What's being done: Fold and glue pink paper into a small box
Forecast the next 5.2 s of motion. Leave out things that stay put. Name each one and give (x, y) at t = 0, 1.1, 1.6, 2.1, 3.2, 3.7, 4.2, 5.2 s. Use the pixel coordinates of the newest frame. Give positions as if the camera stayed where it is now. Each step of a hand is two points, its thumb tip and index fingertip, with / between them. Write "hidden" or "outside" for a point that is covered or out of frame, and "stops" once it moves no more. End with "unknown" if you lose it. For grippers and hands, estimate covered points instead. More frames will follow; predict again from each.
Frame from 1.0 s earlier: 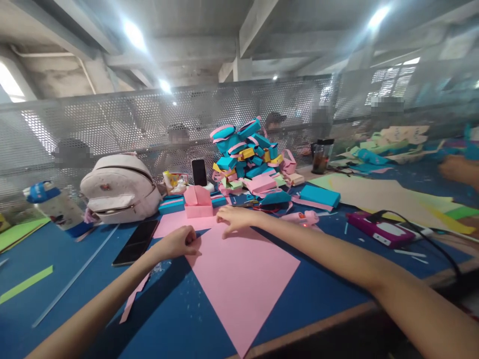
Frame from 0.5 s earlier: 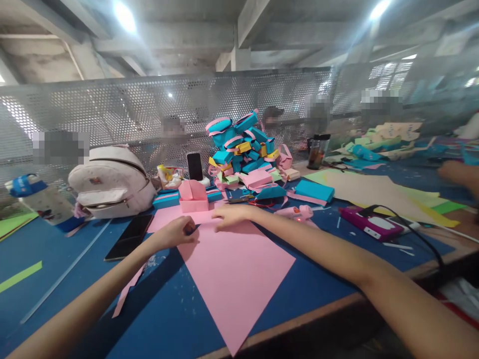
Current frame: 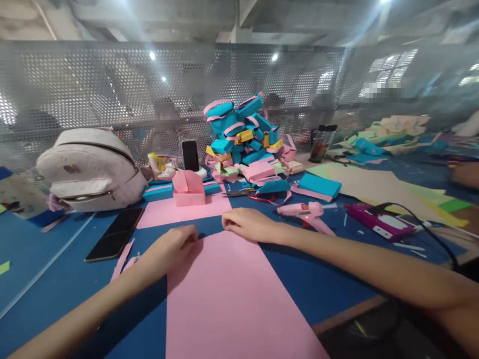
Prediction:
large pink paper sheet: (227, 296) (221, 274) (217, 275) (214, 263) (214, 259) (211, 261) (215, 276) (236, 284)
left hand: (194, 241)/(194, 245) (190, 247)/(201, 239) (196, 261)/(208, 237) (206, 274)/(211, 239) unknown
right hand: (228, 225)/(226, 229) (230, 227)/(220, 230) (221, 259)/(212, 233) (221, 271)/(208, 235) (222, 271)/(208, 239) (221, 269)/(208, 238) (221, 265)/(207, 240) (214, 231)/(214, 236)

